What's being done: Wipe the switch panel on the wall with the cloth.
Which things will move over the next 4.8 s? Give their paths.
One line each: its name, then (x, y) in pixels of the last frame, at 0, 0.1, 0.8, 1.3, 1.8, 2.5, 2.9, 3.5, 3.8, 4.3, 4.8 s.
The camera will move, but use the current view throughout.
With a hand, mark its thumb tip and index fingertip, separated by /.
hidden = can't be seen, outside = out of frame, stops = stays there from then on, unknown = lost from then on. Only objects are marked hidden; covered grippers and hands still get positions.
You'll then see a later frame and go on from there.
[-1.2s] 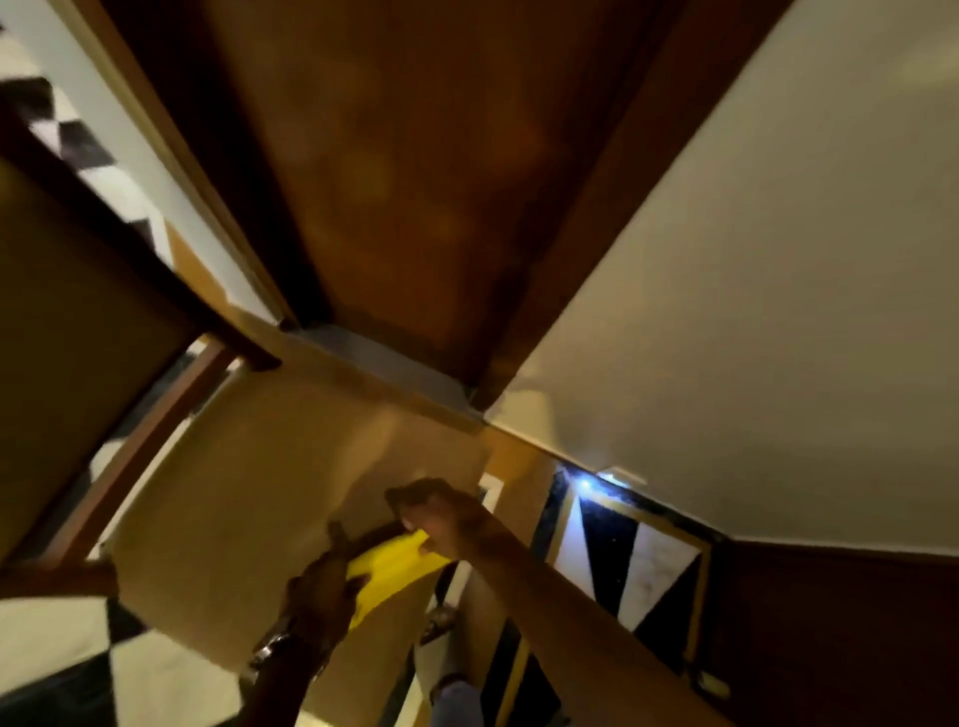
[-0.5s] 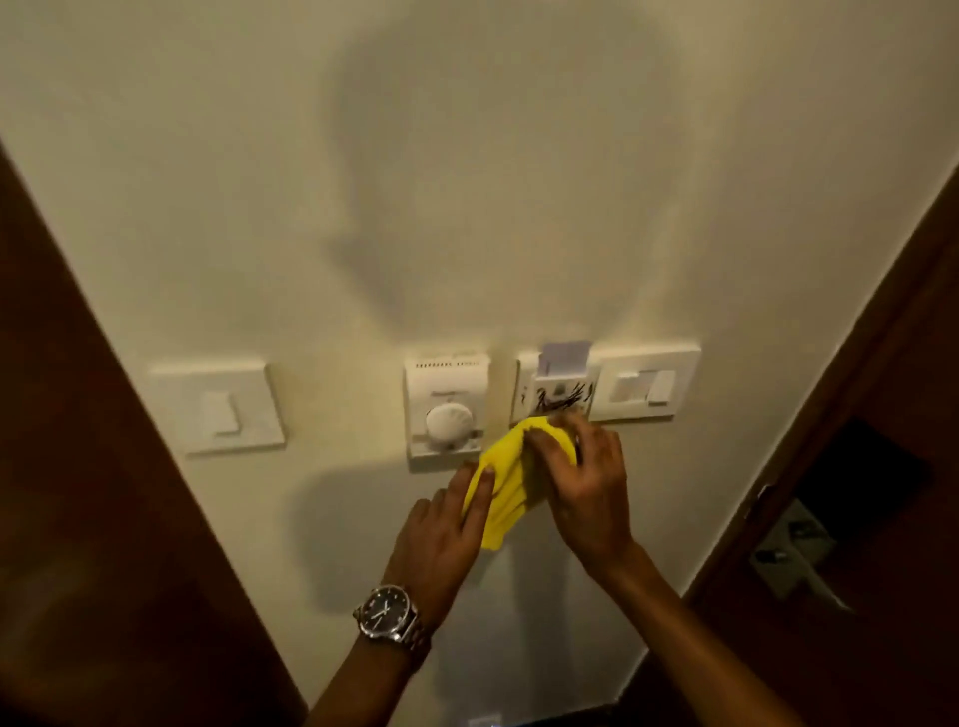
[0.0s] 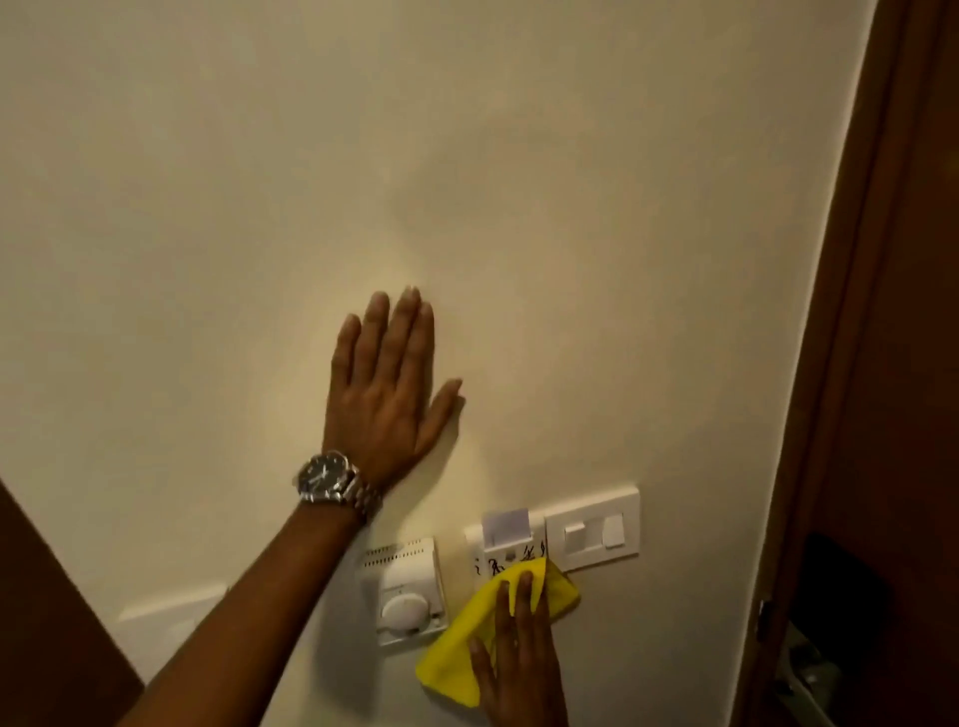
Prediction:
yellow cloth: (482, 625) (482, 618) (493, 595) (508, 608) (488, 594) (485, 601) (482, 622) (499, 620) (500, 628) (499, 614) (502, 630)
left hand: (452, 376)/(413, 309) (455, 366)/(411, 285) stops
right hand: (485, 626)/(511, 566) (474, 621)/(507, 560) (486, 604)/(518, 543) (493, 636)/(509, 572) (465, 610)/(476, 555) (459, 618)/(462, 562) (477, 630)/(485, 572) (496, 635)/(500, 578) (492, 652)/(489, 596) (495, 632)/(497, 576) (494, 645)/(500, 583)

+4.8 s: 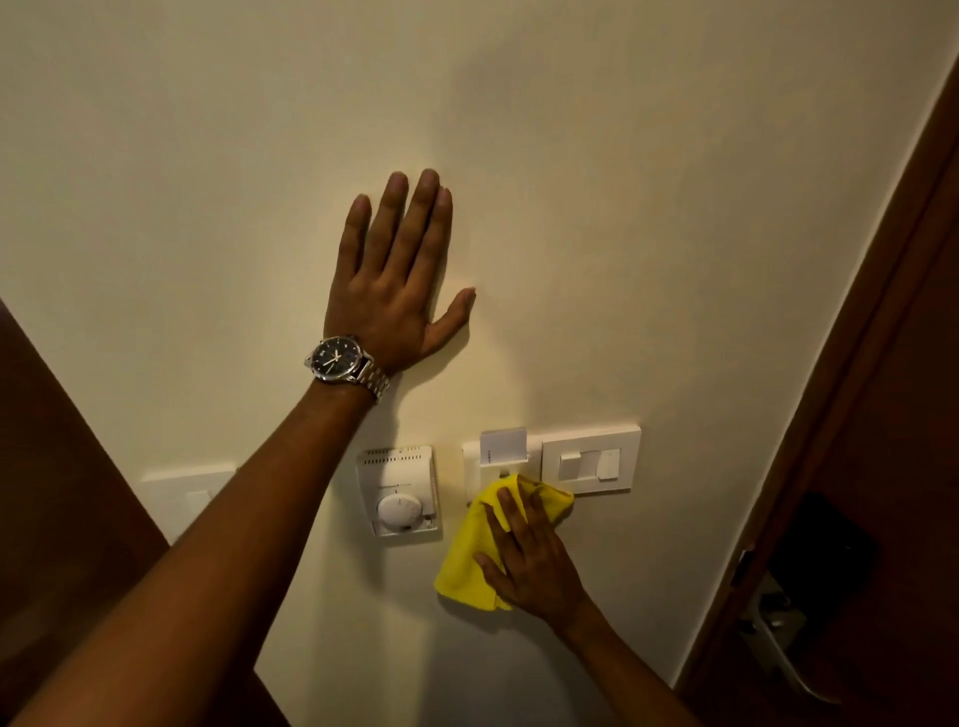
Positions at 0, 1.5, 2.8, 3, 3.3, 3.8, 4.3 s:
yellow cloth: (489, 537) (488, 494) (507, 519) (518, 494) (492, 523) (508, 527) (461, 675)
left hand: (464, 273)/(426, 184) (461, 273)/(422, 183) (456, 273)/(425, 187) (455, 277)/(425, 189) (438, 270)/(396, 185) (505, 565)/(463, 553) (429, 678)/(420, 679)
right hand: (480, 548)/(492, 496) (479, 491)/(518, 452) (501, 528)/(487, 490) (513, 503)/(514, 462) (489, 532)/(501, 486) (531, 527)/(536, 496) (495, 668)/(504, 652)

